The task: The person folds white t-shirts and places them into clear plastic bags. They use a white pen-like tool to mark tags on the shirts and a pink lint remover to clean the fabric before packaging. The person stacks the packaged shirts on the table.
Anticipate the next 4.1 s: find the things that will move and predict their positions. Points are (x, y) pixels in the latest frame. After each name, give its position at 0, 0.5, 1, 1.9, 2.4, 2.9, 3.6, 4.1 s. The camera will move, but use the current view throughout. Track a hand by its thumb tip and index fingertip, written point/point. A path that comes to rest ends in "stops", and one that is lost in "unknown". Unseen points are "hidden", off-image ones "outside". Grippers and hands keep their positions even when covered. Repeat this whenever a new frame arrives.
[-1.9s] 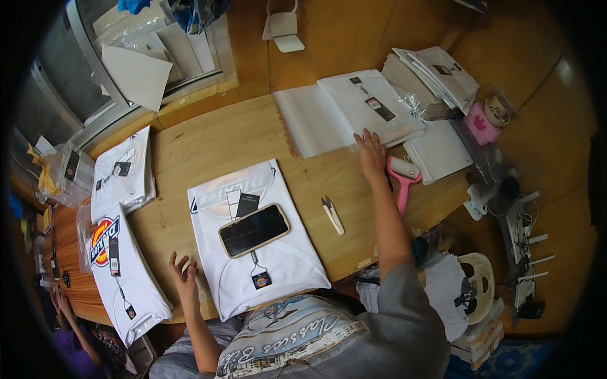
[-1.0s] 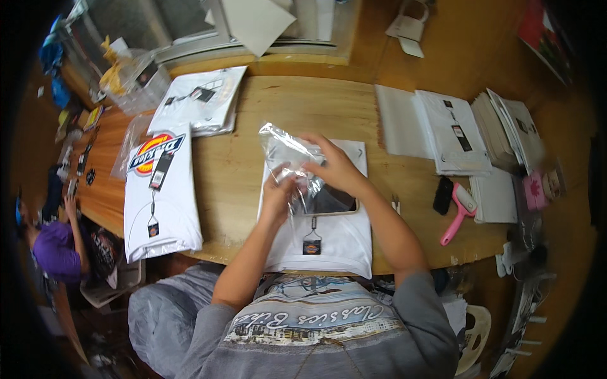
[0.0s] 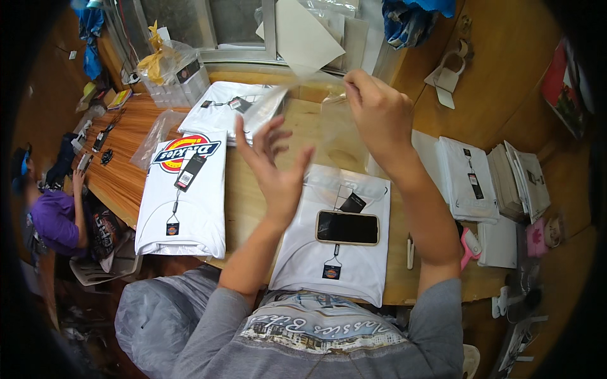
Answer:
clear plastic bag: (337, 128) (351, 108) (354, 100) (350, 139) (344, 181) (340, 191) (342, 191) (337, 233)
black smartphone in beige case: (347, 227) (347, 227) (347, 227) (347, 227) (347, 227) (346, 227) (425, 233) (425, 233)
left hand: (311, 148)/(243, 117) (285, 89)/(311, 61) (279, 74)/(274, 68) (299, 168)/(297, 164) (290, 193)/(291, 190) (293, 203)/(291, 197) (292, 195)/(290, 196) (269, 269)/(267, 274)
right hand: (351, 87)/(354, 85) (430, 109)/(420, 100) (437, 107)/(443, 91) (389, 181)/(392, 178) (389, 210)/(391, 206) (353, 250)/(355, 220) (390, 215)/(390, 206) (378, 292)/(377, 292)

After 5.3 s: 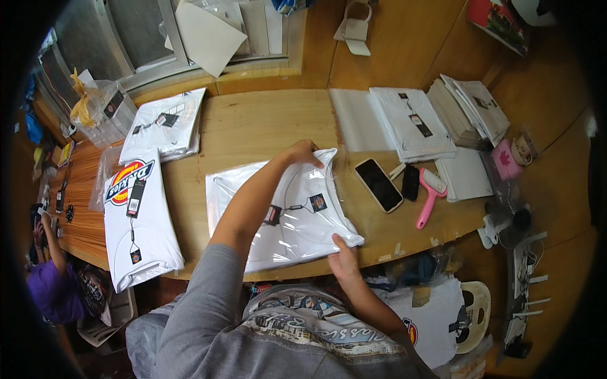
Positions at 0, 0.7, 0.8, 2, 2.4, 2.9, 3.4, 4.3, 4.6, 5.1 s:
clear plastic bag: (280, 214) (275, 104) (272, 147) (282, 169) (285, 170) (289, 166) (287, 170) (285, 168) (287, 170) (290, 162)
folded white t-shirt with paper-covered logo: (280, 214) (285, 108) (282, 144) (287, 169) (287, 169) (287, 169) (287, 169) (287, 169) (287, 169) (288, 164)
left hand: (319, 167)/(316, 155) (213, 105)/(222, 106) (234, 189)/(238, 181) (246, 234)/(235, 221) (242, 242)/(237, 231) (243, 246)/(248, 238) (241, 228)/(240, 230) (244, 218)/(236, 209) (269, 233)/(256, 212) (228, 202)/(229, 191)
right hand: (335, 235)/(342, 221) (361, 102)/(360, 94) (355, 176)/(351, 171) (257, 253)/(261, 250) (441, 285)/(441, 284) (357, 229)/(352, 224) (356, 205)/(355, 206) (341, 202)/(337, 192) (311, 226)/(320, 204) (348, 204)/(350, 190)

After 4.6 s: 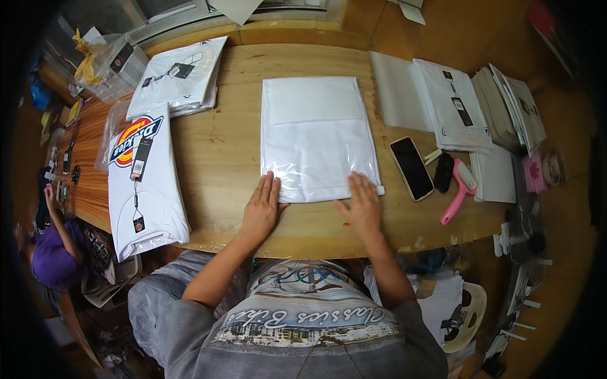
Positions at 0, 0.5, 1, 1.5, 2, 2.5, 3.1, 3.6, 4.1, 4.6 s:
clear plastic bag: (318, 138) (319, 132) (313, 183) (312, 184) (315, 181) (436, 120) (461, 101) stops
folded white t-shirt with paper-covered logo: (318, 138) (318, 132) (312, 183) (312, 185) (314, 181) (435, 120) (461, 101) stops
folded white t-shirt with bright Dickies logo: (144, 180) (144, 180) (144, 180) (144, 180) (144, 180) (144, 180) (144, 180) (144, 180) (158, 180) (166, 176)
left hand: (286, 204)/(276, 179) (245, 169)/(246, 157) (254, 116)/(238, 110) (316, 151)/(311, 131) (261, 178)/(246, 159) (396, 101)/(383, 93) (451, 105)/(442, 104) (336, 196)/(341, 173) (131, 237)/(120, 239) (137, 235)/(122, 233)
right hand: (334, 202)/(348, 179) (379, 186)/(385, 172) (375, 119)/(385, 103) (321, 140)/(333, 123) (358, 183)/(372, 171) (475, 137)/(484, 116) (464, 149)/(464, 124) (464, 136)/(462, 114) (180, 101)/(181, 94) (175, 103)/(176, 108)

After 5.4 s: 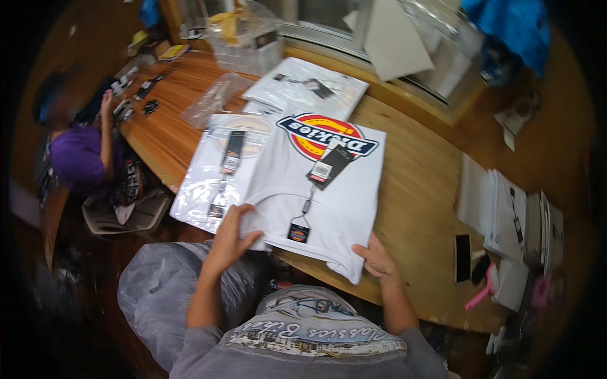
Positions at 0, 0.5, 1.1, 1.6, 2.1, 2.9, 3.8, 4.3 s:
white pen-like thread snips: (478, 254) (478, 254) (478, 254) (478, 254) (471, 251) (485, 232) (397, 246) (395, 247)
folded white t-shirt with bright Dickies logo: (318, 189) (385, 236) stops
left hand: (259, 234)/(251, 209) (337, 272)/(339, 254) (394, 229)/(392, 204) (377, 261)/(373, 253) (379, 261)/(374, 254) stops
right hand: (352, 248)/(352, 225) (408, 286)/(410, 274) (411, 288)/(412, 281) (475, 253)/(474, 247) (475, 245)/(476, 243) (478, 234)/(479, 228) (398, 253)/(394, 245) (399, 255)/(393, 246)

